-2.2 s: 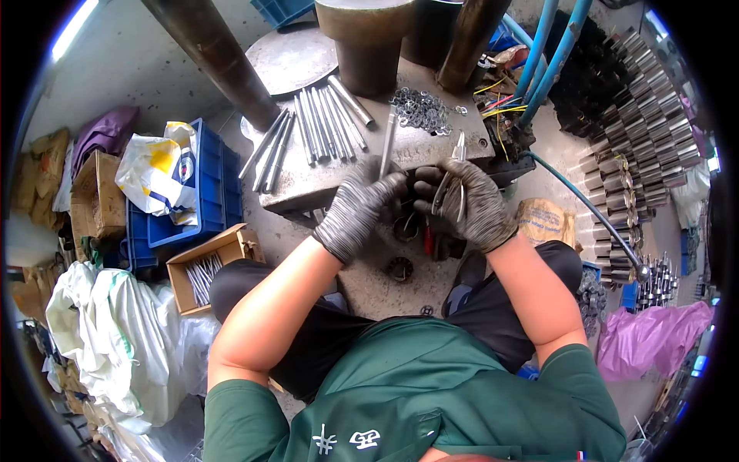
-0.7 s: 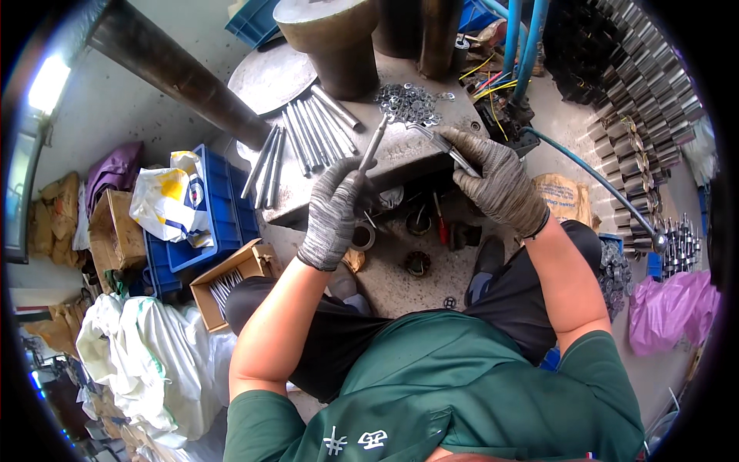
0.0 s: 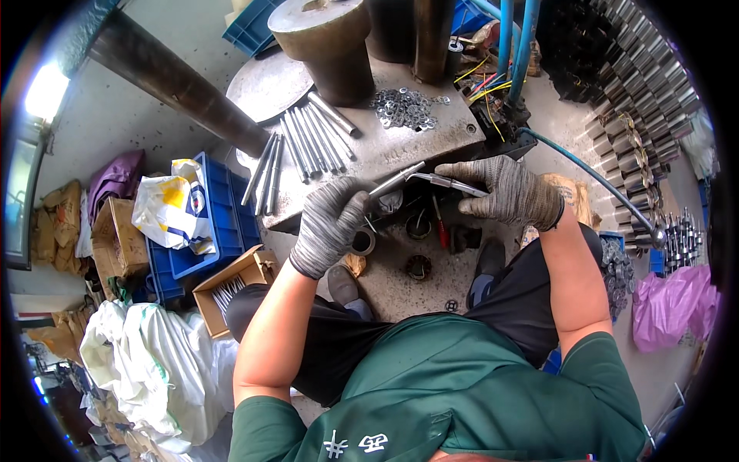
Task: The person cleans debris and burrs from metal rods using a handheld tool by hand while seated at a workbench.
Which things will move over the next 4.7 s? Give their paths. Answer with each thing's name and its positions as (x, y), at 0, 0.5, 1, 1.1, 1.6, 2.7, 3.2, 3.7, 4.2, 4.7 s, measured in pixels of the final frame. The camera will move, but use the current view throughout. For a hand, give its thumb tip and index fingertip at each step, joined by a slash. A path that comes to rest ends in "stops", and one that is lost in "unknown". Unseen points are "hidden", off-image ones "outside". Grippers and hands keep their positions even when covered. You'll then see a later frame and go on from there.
bent-nose metal pliers: (448, 182) (419, 211) (415, 208) (418, 203) (458, 108) (441, 154) (459, 127) (443, 109) (430, 132) (430, 141)
steel rod: (393, 182) (402, 184) (382, 172) (371, 165) (353, 148) (340, 151) (347, 156) (373, 140) (399, 140) (359, 134)
left hand: (365, 194)/(375, 188) (373, 201)/(393, 184) (354, 187)/(380, 167) (348, 186)/(373, 160) (344, 179)/(364, 147) (360, 184)/(365, 157) (360, 183)/(366, 159) (398, 163)/(388, 149) (403, 166)/(403, 156) (385, 157)/(384, 152)
right hand: (466, 212)/(439, 168) (441, 232)/(411, 199) (428, 236)/(409, 202) (430, 235)/(408, 202) (458, 142)/(457, 125) (450, 155)/(449, 142) (448, 144)/(451, 134) (427, 141)/(431, 131) (412, 157)/(409, 146) (417, 153)/(416, 140)

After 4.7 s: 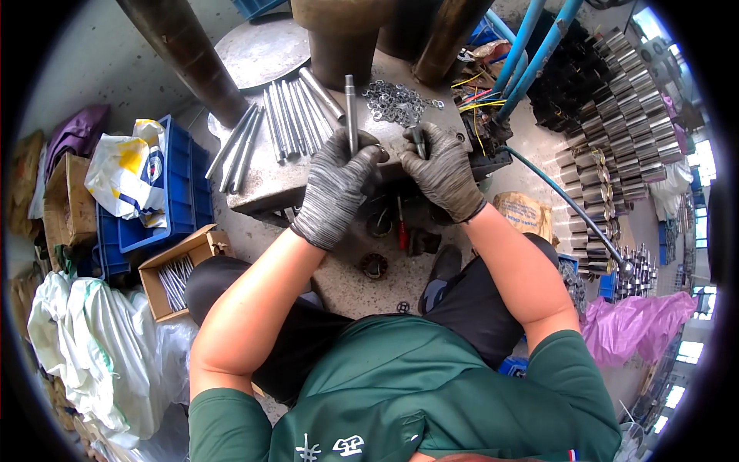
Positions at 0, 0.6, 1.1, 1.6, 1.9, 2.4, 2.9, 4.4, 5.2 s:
bent-nose metal pliers: (419, 142) (441, 107) (396, 160) (402, 156) (439, 135) (433, 180) (421, 197) (460, 148) (465, 129)
steel rod: (352, 121) (305, 137) (314, 139) (331, 128) (372, 138) (393, 169) (396, 178) hidden hidden
bunch of steel rods: (237, 147) (237, 147) (237, 147) (237, 147) (237, 147) (237, 147) (237, 147) (232, 144) (179, 267)
left hand: (375, 150)/(374, 144) (336, 146)/(333, 145) (344, 151)/(339, 147) (352, 150)/(357, 143) (354, 159)/(362, 146) (364, 188)/(375, 169) (378, 184)/(382, 186) (240, 164)/(219, 146) (189, 269)/(179, 262)
right hand: (404, 152)/(404, 138) (435, 140)/(431, 103) (424, 180)/(401, 143) (430, 170)/(407, 140) (443, 159)/(437, 124) (449, 202)/(430, 167) (438, 215)/(415, 182) (472, 176)/(444, 145) (471, 151)/(446, 121)

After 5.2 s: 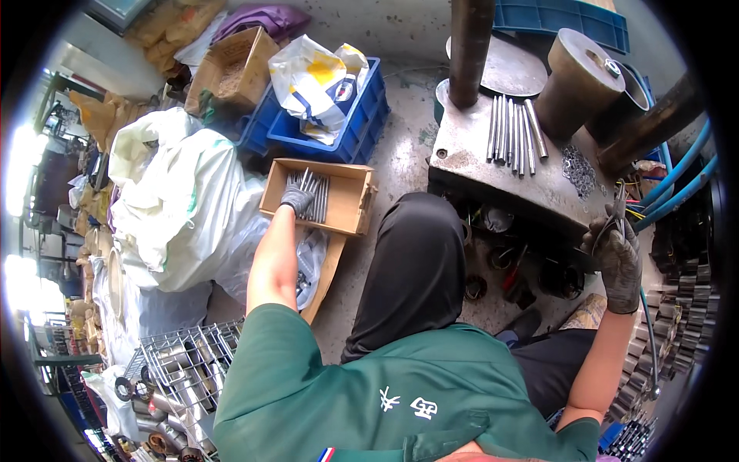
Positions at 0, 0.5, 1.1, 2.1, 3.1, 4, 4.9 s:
bent-nose metal pliers: (615, 216) (602, 210) (623, 219) (570, 222) (591, 219) (565, 216) (563, 215)
bunch of steel rods: (305, 185) (292, 198) hidden hidden hidden hidden hidden
steel rod: hidden hidden (482, 123) (472, 120) (564, 171) (531, 156) (532, 160)
left hand: (313, 192)/(305, 181) (301, 206)/(290, 191) (425, 130)/(440, 122) (467, 128)/(466, 113) (554, 206)/(558, 192) (538, 178)/(534, 176) (537, 183)/(531, 179)
right hand: (614, 234)/(605, 204) (603, 226)/(592, 199) (620, 242)/(612, 208) (575, 229)/(582, 212) (572, 219)/(573, 216) (566, 241)/(575, 199) (572, 236)/(569, 202)

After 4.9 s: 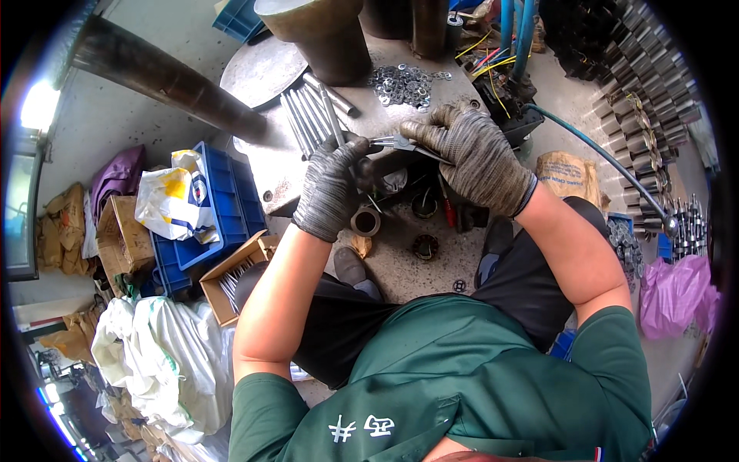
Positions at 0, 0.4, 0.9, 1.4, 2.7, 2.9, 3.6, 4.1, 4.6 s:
bent-nose metal pliers: (410, 146) (446, 109) (451, 137) (424, 170) (434, 157) (437, 157) (428, 145) (438, 127) (416, 134)
steel rod: (336, 129) (368, 118) (392, 138) (396, 149) (350, 129) (339, 127) (329, 138) (397, 134) (335, 124)
left hand: (362, 140)/(356, 142) (356, 145)/(371, 142) (367, 157)/(373, 150) (366, 168)/(386, 148) (332, 149)/(358, 119) (331, 147)/(347, 119) (344, 160)/(347, 136) (405, 159)/(400, 148) (363, 141)/(368, 141)
right hand: (440, 154)/(404, 129) (455, 133)/(436, 93) (469, 164)/(439, 122) (449, 192)/(411, 155) (446, 186)/(427, 155) (450, 163)/(444, 142) (436, 141)/(439, 134) (415, 159)/(418, 146) (442, 169)/(418, 116)

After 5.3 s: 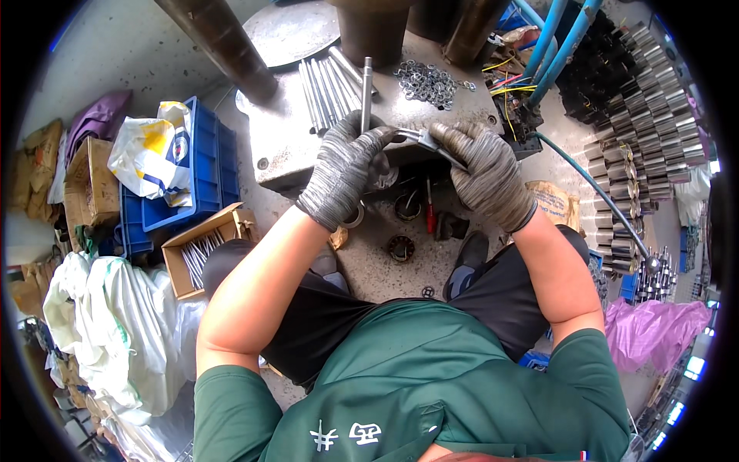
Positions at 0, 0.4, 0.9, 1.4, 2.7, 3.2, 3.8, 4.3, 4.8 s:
bent-nose metal pliers: (431, 143) (477, 122) (459, 156) (444, 174) (467, 132) (458, 145) (467, 97) (479, 89) (494, 87)
steel rod: (366, 104) (407, 114) (422, 143) (415, 158) (286, 87) (280, 92) (268, 113) stops
left hand: (386, 132)/(384, 132) (384, 133)/(391, 122) (391, 157)/(405, 140) (403, 155)/(411, 159) (279, 118)/(285, 87) (300, 103)/(287, 91) (295, 104)/(294, 78) (303, 96)/(319, 73) (345, 112)/(317, 66)
right hand: (459, 163)/(436, 126) (473, 141)/(470, 107) (471, 177)/(452, 143) (460, 193)/(438, 159) (470, 153)/(454, 139) (463, 162)/(458, 146) (477, 112)/(477, 96) (473, 101)/(479, 93) (471, 97)/(477, 91)

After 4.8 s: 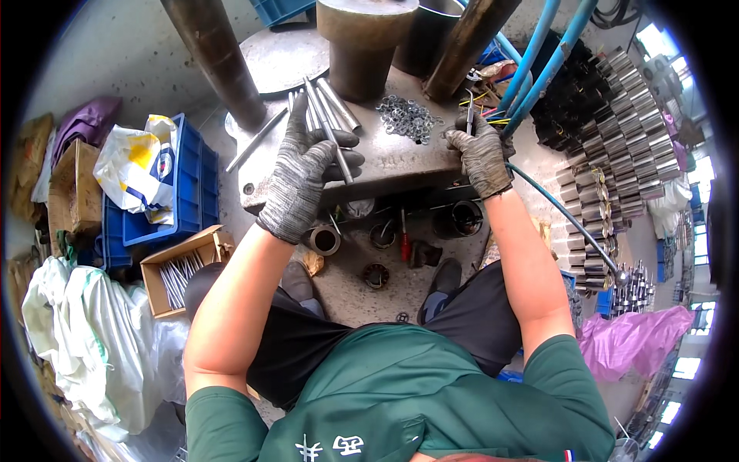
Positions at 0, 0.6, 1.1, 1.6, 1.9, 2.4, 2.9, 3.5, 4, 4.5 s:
bent-nose metal pliers: (470, 121) (433, 149) (442, 135) (471, 141) (409, 163) (404, 172) (438, 151) (427, 186) (430, 187) (416, 197)
steel rod: (329, 132) (396, 145) (387, 136) (337, 147) (332, 154) (340, 151) (369, 140) (397, 169) (408, 164) (399, 168)
left hand: (331, 144)/(307, 98) (400, 174)/(394, 158) (389, 160)/(389, 154) (360, 154)/(357, 155) (350, 149)/(356, 152) (361, 153)/(358, 158) (357, 159)/(367, 151) (379, 191)/(382, 166) (380, 181)/(391, 168) (369, 183)/(387, 165)
right hand: (448, 132)/(454, 125) (411, 160)/(413, 152) (425, 152)/(426, 146) (461, 127)/(451, 132) (430, 188)/(416, 144) (433, 187)/(407, 155) (446, 174)/(435, 137) (443, 205)/(418, 168) (443, 212)/(421, 177) (432, 220)/(404, 182)

